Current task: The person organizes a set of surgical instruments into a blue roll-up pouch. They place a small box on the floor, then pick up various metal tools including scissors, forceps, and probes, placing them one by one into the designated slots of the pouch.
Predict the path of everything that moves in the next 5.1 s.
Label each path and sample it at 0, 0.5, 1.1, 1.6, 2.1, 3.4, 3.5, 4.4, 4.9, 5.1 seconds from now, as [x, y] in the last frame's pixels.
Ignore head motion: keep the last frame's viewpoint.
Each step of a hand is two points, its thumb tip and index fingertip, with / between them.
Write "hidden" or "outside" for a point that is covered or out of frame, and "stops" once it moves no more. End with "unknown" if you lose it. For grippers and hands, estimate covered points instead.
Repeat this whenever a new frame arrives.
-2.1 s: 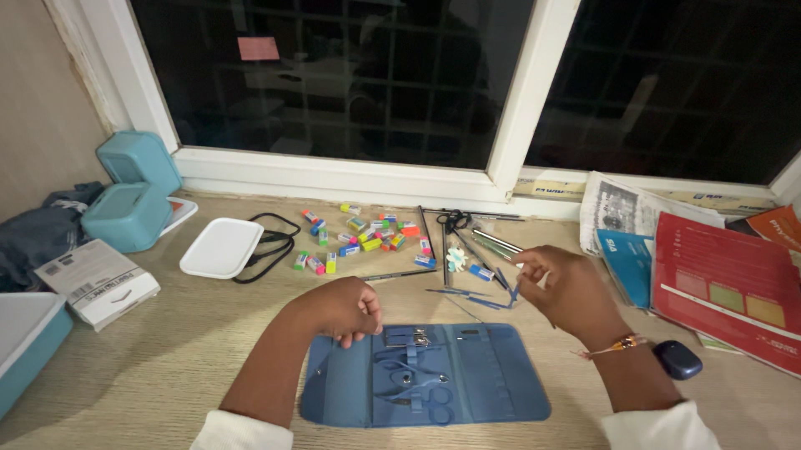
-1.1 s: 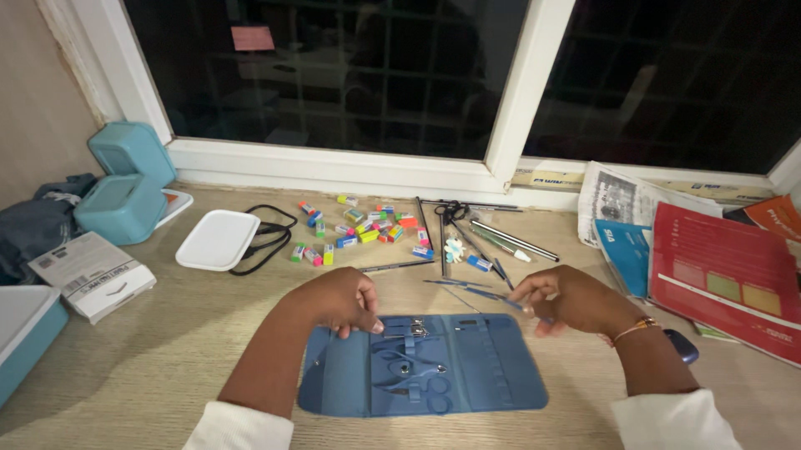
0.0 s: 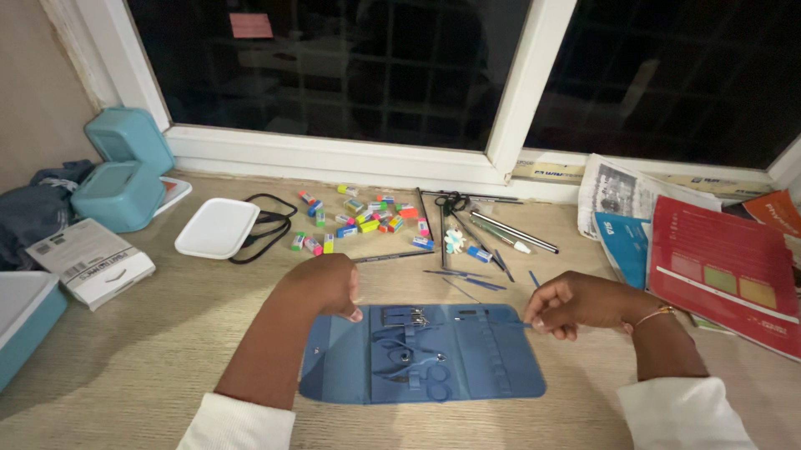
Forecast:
slim blue-handled tool: [511, 325] [511, 326] [496, 322] [505, 327] [504, 328] [503, 324] [500, 325] [481, 325] stops
left hand: [352, 323]/[344, 300] [355, 323]/[347, 305] [360, 317]/[348, 299] [385, 294]/[368, 290] [400, 282]/[381, 289] [404, 294]/[394, 304] stops
right hand: [537, 329]/[531, 330] [535, 331]/[527, 332] [520, 326]/[514, 324] [525, 334]/[532, 328] [530, 335]/[532, 332] [523, 329]/[532, 327] [524, 329]/[533, 328] [544, 284]/[552, 285] [533, 288]/[551, 294] [538, 279]/[546, 285]

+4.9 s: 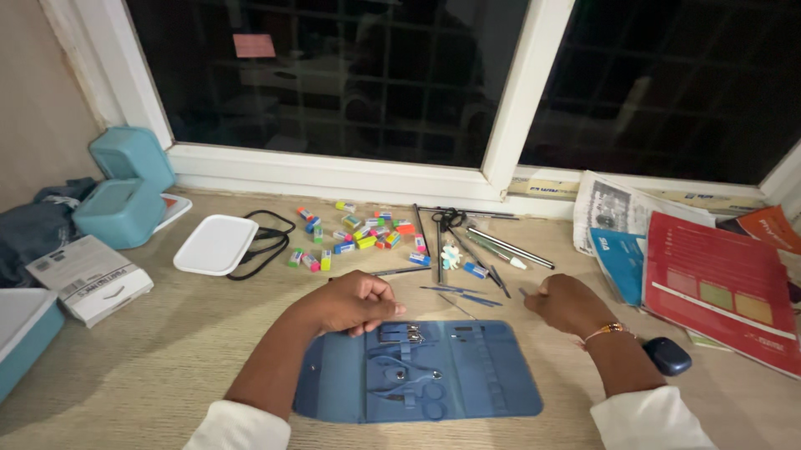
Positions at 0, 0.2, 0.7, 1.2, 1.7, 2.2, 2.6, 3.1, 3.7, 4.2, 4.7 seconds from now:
blue-handled tool with silver tip: [528, 297] [527, 285] [509, 317] [507, 335] [507, 339] [508, 338] [507, 343] [507, 346] [483, 344] stops
right hand: [528, 300]/[546, 306] [532, 291]/[540, 296] [518, 304]/[510, 301] [520, 332]/[521, 339] [518, 334]/[521, 347] [536, 330]/[529, 335] [541, 341]/[532, 345] [537, 345]/[528, 348] [516, 341]/[515, 345] [523, 346]/[526, 348] [512, 340]/[521, 345]

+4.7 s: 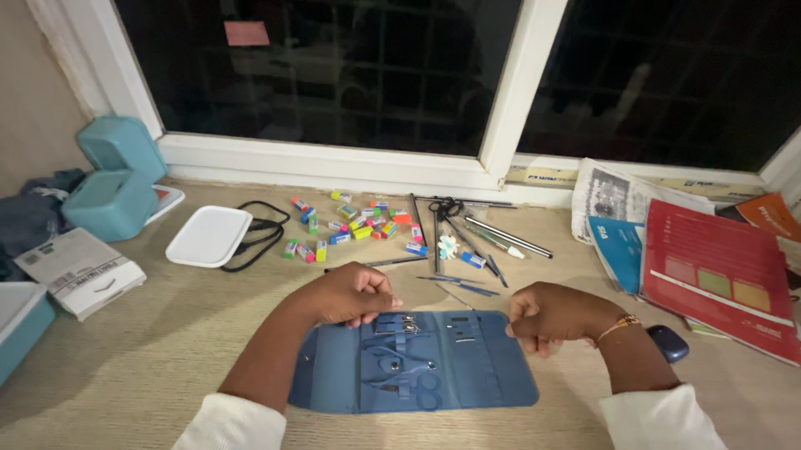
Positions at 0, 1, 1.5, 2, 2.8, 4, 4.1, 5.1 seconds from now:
thin dark blue pointed tool: [498, 271] [498, 271] [505, 271] [503, 273] [527, 271] [460, 308] [449, 295] [496, 327]
left hand: [401, 305]/[386, 313] [401, 306]/[387, 315] [402, 306]/[386, 315] [404, 306]/[387, 315] [399, 307]/[380, 313] [352, 332]/[351, 300] [350, 324]/[347, 294] [392, 306]/[374, 307]
right hand: [510, 331]/[520, 336] [518, 277]/[521, 276] [513, 280]/[525, 282] [515, 279]/[520, 281] [539, 273]/[540, 269] [463, 321]/[450, 300] [456, 305]/[454, 298] [510, 326]/[513, 333]

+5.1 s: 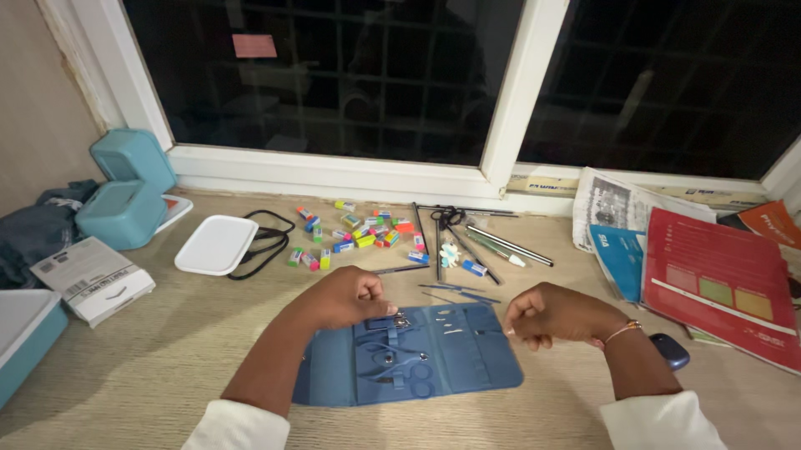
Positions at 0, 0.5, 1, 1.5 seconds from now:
right hand: [510, 333]/[513, 340] [505, 335]/[504, 338] [506, 334]/[506, 338] [505, 338]/[496, 326]

